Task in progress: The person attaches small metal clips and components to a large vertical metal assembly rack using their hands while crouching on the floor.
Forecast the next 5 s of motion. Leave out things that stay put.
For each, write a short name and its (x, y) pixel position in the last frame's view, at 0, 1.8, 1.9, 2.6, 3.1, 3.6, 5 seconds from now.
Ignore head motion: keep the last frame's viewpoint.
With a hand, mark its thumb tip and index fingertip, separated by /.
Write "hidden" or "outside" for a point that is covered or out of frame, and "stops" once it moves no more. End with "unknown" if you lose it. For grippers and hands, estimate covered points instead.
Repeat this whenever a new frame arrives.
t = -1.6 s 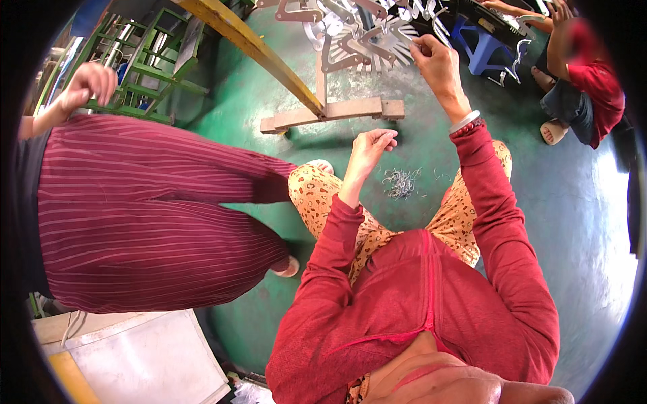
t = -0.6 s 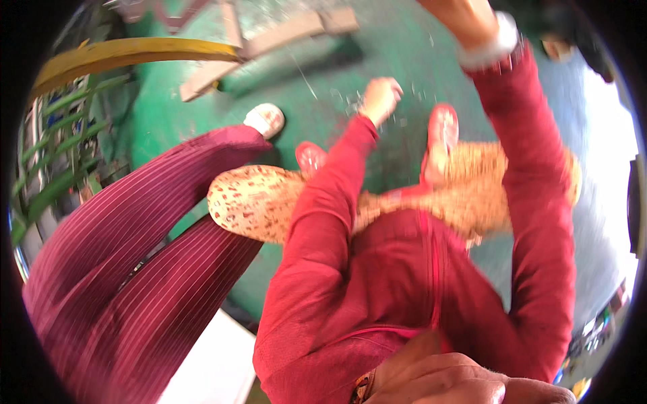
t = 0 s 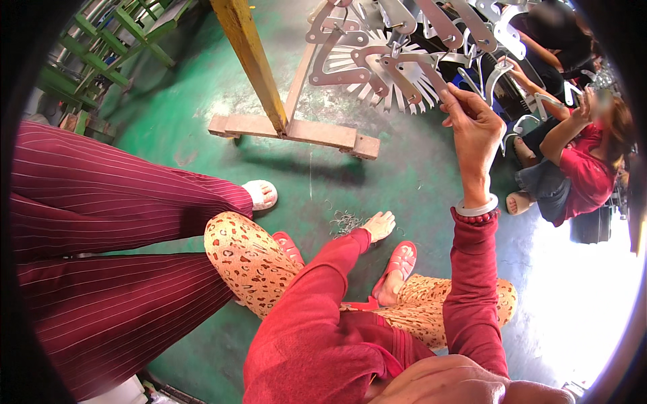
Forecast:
bent silver metal bracket: (422, 64) (417, 90) (419, 91) (405, 85) (419, 89) (428, 87) (400, 72)
left hand: (387, 228)/(389, 225) (395, 176)/(400, 174) (397, 175)/(402, 173) (385, 212)/(384, 209) (389, 129)/(395, 127) (441, 110)/(448, 110) (399, 86)/(405, 85)
right hand: (447, 93)/(449, 86) (431, 105)/(432, 102) (432, 106)/(433, 103) (424, 109)/(425, 101) (432, 113)/(434, 108) (431, 113)/(435, 106) (457, 222)/(451, 216)

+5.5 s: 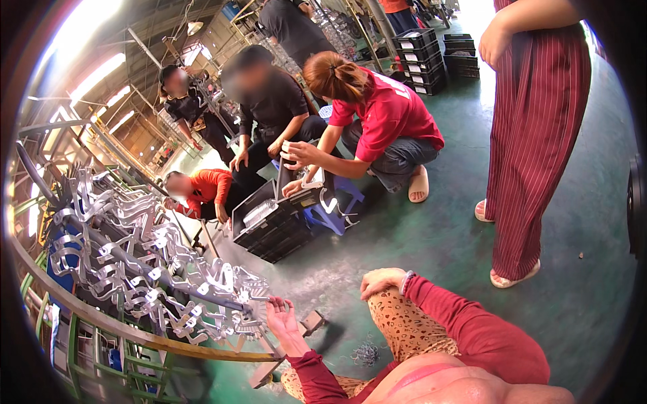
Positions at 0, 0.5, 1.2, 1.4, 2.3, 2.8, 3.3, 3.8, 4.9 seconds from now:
right hand: (365, 300)/(366, 296) (365, 300)/(365, 296) (363, 298)/(365, 296) (363, 299)/(364, 296) (362, 299)/(364, 296) (364, 298)/(367, 295) (363, 299)/(366, 296) (336, 245)/(329, 239) (335, 58)/(340, 39)

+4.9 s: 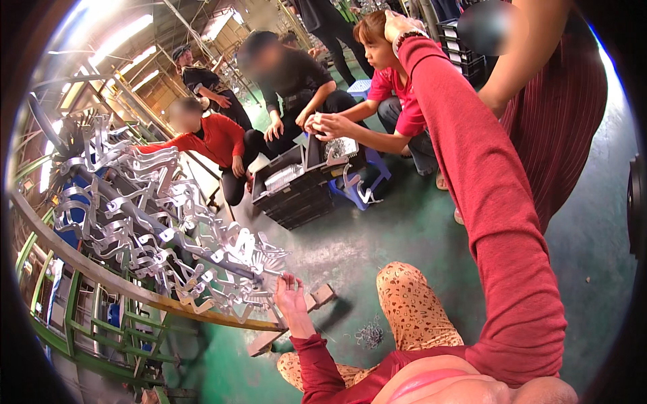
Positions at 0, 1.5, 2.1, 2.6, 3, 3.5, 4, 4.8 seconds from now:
left hand: (280, 279)/(280, 277) (284, 274)/(285, 272) (281, 284)/(283, 283) (280, 288)/(282, 286) (276, 282)/(277, 280) (270, 278)/(269, 274) (278, 277)/(279, 273) (269, 273)/(270, 268)
right hand: (387, 29)/(393, 11) (386, 165)/(376, 146) (371, 162)/(368, 146) (363, 149)/(365, 139) (401, 215)/(401, 209) (389, 275)/(376, 270) (407, 290)/(390, 286) (402, 310)/(400, 310)

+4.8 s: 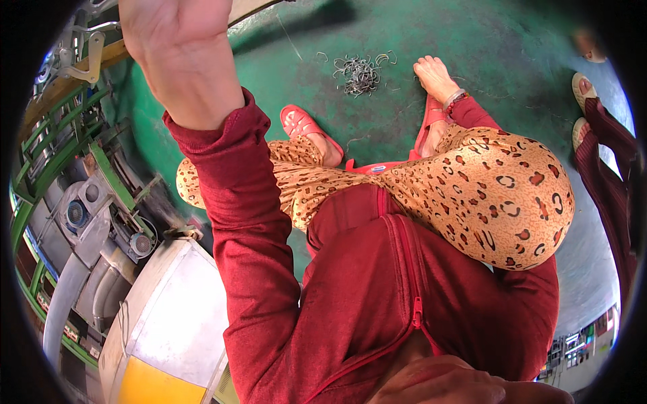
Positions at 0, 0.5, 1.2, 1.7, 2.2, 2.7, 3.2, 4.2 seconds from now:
right hand: (423, 75)/(421, 72) (415, 83)/(413, 78) (409, 79)/(418, 75) (403, 83)/(394, 75) unknown

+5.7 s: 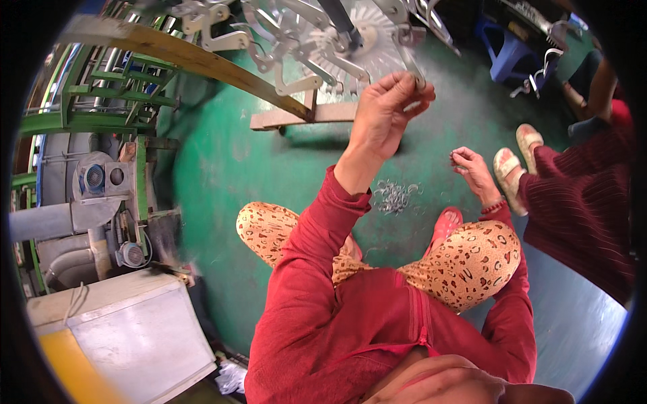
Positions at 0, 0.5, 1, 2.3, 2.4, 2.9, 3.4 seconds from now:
bent silver metal bracket: (407, 58) (402, 66) (394, 69) (385, 59) (387, 58) (399, 48) (416, 48)
small metal wire hook: (452, 159) (422, 97) (410, 106) (412, 83) (415, 82) (430, 24) (445, 21)
left hand: (408, 77)/(417, 83) (400, 82)/(405, 82) (397, 88)/(403, 86) (410, 95)/(415, 88) (412, 94)/(417, 87) (419, 90)/(424, 87) (429, 88)/(432, 84)
right hand: (456, 153)/(453, 155) (434, 94)/(429, 92) (421, 103)/(414, 98) (402, 92)/(416, 85) (403, 89)/(419, 84) (412, 81)/(428, 87) (424, 72)/(433, 68)

